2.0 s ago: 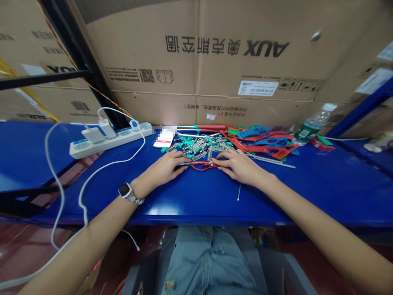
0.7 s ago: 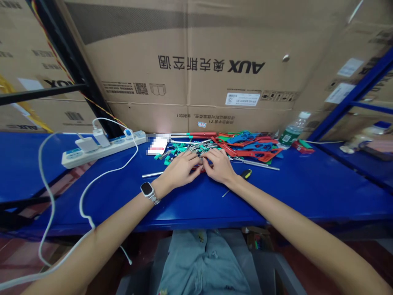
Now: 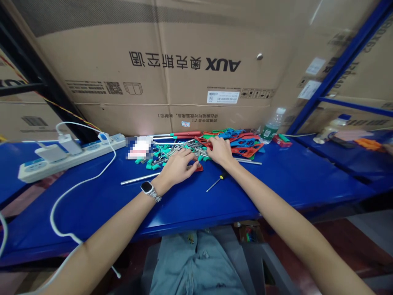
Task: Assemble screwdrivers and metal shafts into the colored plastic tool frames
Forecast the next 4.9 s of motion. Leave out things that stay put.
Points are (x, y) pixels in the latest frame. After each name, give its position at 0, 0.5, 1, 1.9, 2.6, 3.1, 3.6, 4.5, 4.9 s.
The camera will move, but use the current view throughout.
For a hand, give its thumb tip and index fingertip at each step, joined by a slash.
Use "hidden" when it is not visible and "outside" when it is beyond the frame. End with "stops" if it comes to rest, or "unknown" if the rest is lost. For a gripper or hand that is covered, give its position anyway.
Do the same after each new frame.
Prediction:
red plastic handle cover half: (210, 147) (208, 145) (184, 154) (193, 154) (212, 150) hidden hidden (215, 157) (215, 157)
green plastic trigger piece: hidden hidden hidden hidden hidden hidden (195, 152) (174, 154) (177, 161)
left hand: (198, 161)/(195, 164) (189, 158)/(188, 161) (175, 149)/(174, 152) (170, 160)/(170, 160) (189, 159)/(189, 161) (195, 155)/(193, 159) (185, 160)/(189, 152) (176, 157)/(179, 154) (179, 164)/(176, 156)
right hand: (209, 147)/(207, 145) (209, 148)/(206, 145) (181, 157)/(172, 158) (188, 158)/(187, 156) (211, 152)/(211, 142) (207, 161)/(205, 158) (196, 159)/(193, 155) (172, 151)/(179, 161) (172, 155)/(176, 161)

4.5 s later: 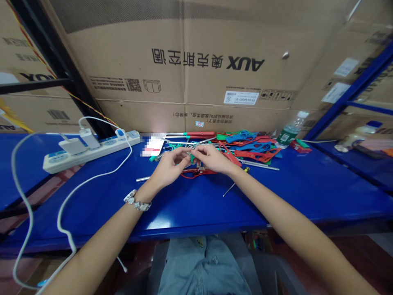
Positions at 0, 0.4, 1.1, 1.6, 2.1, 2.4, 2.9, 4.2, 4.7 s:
green plastic trigger piece: (190, 153) (193, 161) (189, 164) (191, 173) (191, 173) (191, 173) (192, 172) (196, 171) hidden
left hand: (192, 156)/(195, 153) (195, 164)/(192, 156) (188, 165)/(187, 167) (181, 168)/(182, 175) unknown
right hand: (188, 151)/(194, 161) (188, 155)/(192, 161) (189, 163)/(189, 162) (198, 169)/(195, 167) (197, 170)/(194, 171) (197, 170)/(194, 171) (197, 170)/(192, 171) (195, 173)/(197, 172) (196, 171)/(197, 173)

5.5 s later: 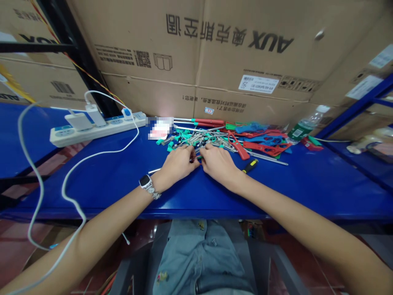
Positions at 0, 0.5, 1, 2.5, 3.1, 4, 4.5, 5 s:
red handle frame with metal shaft: (199, 161) (199, 161) (200, 160) (207, 159) (207, 159) (207, 159) (199, 160) (200, 159)
red plastic handle cover half: (241, 150) (241, 150) (241, 150) (238, 144) (236, 145) (216, 148) (214, 151) (207, 155)
left hand: (196, 161)/(193, 158) (195, 160)/(194, 159) (195, 161)/(193, 159) (215, 144)/(211, 147) (227, 142)/(232, 139) (206, 151)/(206, 144) (199, 146)/(201, 145) (187, 156)/(188, 151)
right hand: (206, 158)/(202, 158) (206, 157)/(203, 158) (206, 157)/(202, 157) (234, 150)/(237, 138) (236, 151)/(237, 137) (209, 152)/(205, 144) (208, 156)/(207, 146) (208, 162)/(205, 154)

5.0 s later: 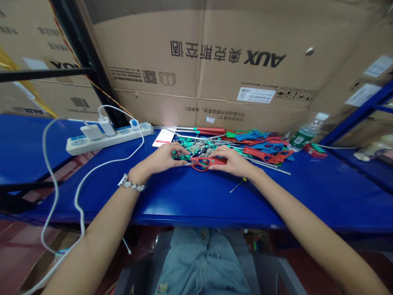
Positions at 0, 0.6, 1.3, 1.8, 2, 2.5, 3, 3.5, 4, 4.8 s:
red handle frame with metal shaft: (201, 166) (201, 167) (201, 168) (200, 167) (202, 167) (202, 166) (202, 168) (203, 168) (205, 168) (203, 154)
red plastic handle cover half: (208, 162) (204, 166) (204, 165) (204, 165) (207, 165) (208, 164) (208, 166) (209, 166) (212, 168) (214, 157)
green plastic trigger piece: (203, 165) (201, 167) (203, 167) (202, 166) (203, 166) (204, 166) (203, 167) (204, 168) (204, 169) (209, 155)
left hand: (188, 163)/(189, 158) (186, 167)/(187, 166) (188, 166)/(187, 166) (192, 167)/(192, 165) (197, 164)/(193, 166) (202, 174)/(194, 165) (203, 173)/(194, 167) (205, 174)/(197, 169) (204, 174)/(198, 169) (186, 137)/(176, 139)
right hand: (208, 169)/(206, 161) (207, 172)/(202, 166) (207, 171)/(202, 167) (208, 170)/(202, 165) (209, 170)/(205, 165) (211, 170)/(208, 165) (210, 171)/(207, 166) (210, 172)/(208, 167) (212, 175)/(212, 166) (208, 158)/(210, 159)

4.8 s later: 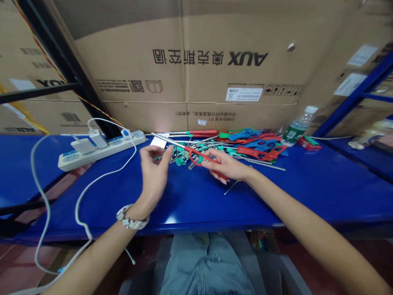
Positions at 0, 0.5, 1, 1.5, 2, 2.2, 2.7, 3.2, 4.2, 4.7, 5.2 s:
red handle frame with metal shaft: (196, 158) (198, 156) (198, 153) (200, 146) (199, 160) (201, 160) (200, 160) (196, 162) (200, 162) (204, 159) (203, 159)
red plastic handle cover half: (204, 161) (202, 164) (202, 164) (197, 156) (191, 162) (191, 163) (189, 163) (186, 164) (195, 163) (200, 161) (198, 161)
left hand: (175, 144)/(167, 146) (195, 123)/(195, 140) (200, 126)/(197, 143) (216, 132)/(206, 146) (204, 158)/(202, 157) (205, 161)/(203, 158) (207, 161)/(203, 158) (202, 162)/(201, 159) (207, 164)/(209, 163) (205, 161)/(205, 161) (206, 159)/(203, 167)
right hand: (199, 163)/(203, 163) (195, 154)/(199, 162) (193, 156)/(202, 170) (192, 167)/(198, 174) (202, 148)/(211, 165) (205, 149)/(211, 163) (217, 144)/(222, 161) (202, 154)/(213, 165) (210, 154)/(214, 165) (216, 143)/(217, 153) (207, 152)/(211, 156)

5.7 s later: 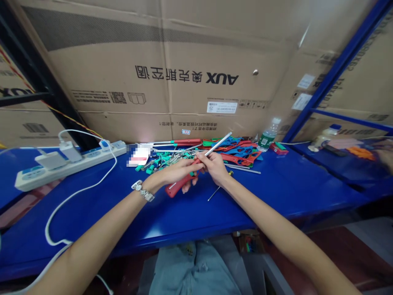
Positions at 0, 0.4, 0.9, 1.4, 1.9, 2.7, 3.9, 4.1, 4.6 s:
red handle frame with metal shaft: (190, 170) (182, 156) (177, 168) (176, 170) (172, 170) (174, 173) (180, 172) (177, 171) (184, 170)
red plastic handle cover half: (182, 180) (176, 165) (173, 171) (172, 172) (169, 173) (170, 176) (178, 174) (175, 173) (182, 172)
green plastic collar cap: hidden hidden (201, 168) (213, 150) (208, 151) (211, 155) (188, 165) (181, 164) (188, 165)
left hand: (203, 162)/(204, 176) (194, 154)/(192, 165) (184, 169)/(180, 174) (181, 170)/(177, 173) (177, 171)/(173, 174) (180, 174)/(175, 176) (191, 173)/(179, 180) (190, 174)/(179, 179) (192, 178)/(186, 176)
right hand: (194, 153)/(200, 162) (207, 148)/(205, 153) (200, 169)/(200, 167) (208, 147)/(209, 151) (207, 146)/(208, 147) (205, 144)/(216, 160) (189, 155)/(197, 173) (181, 158)/(191, 174) (186, 156)/(196, 174)

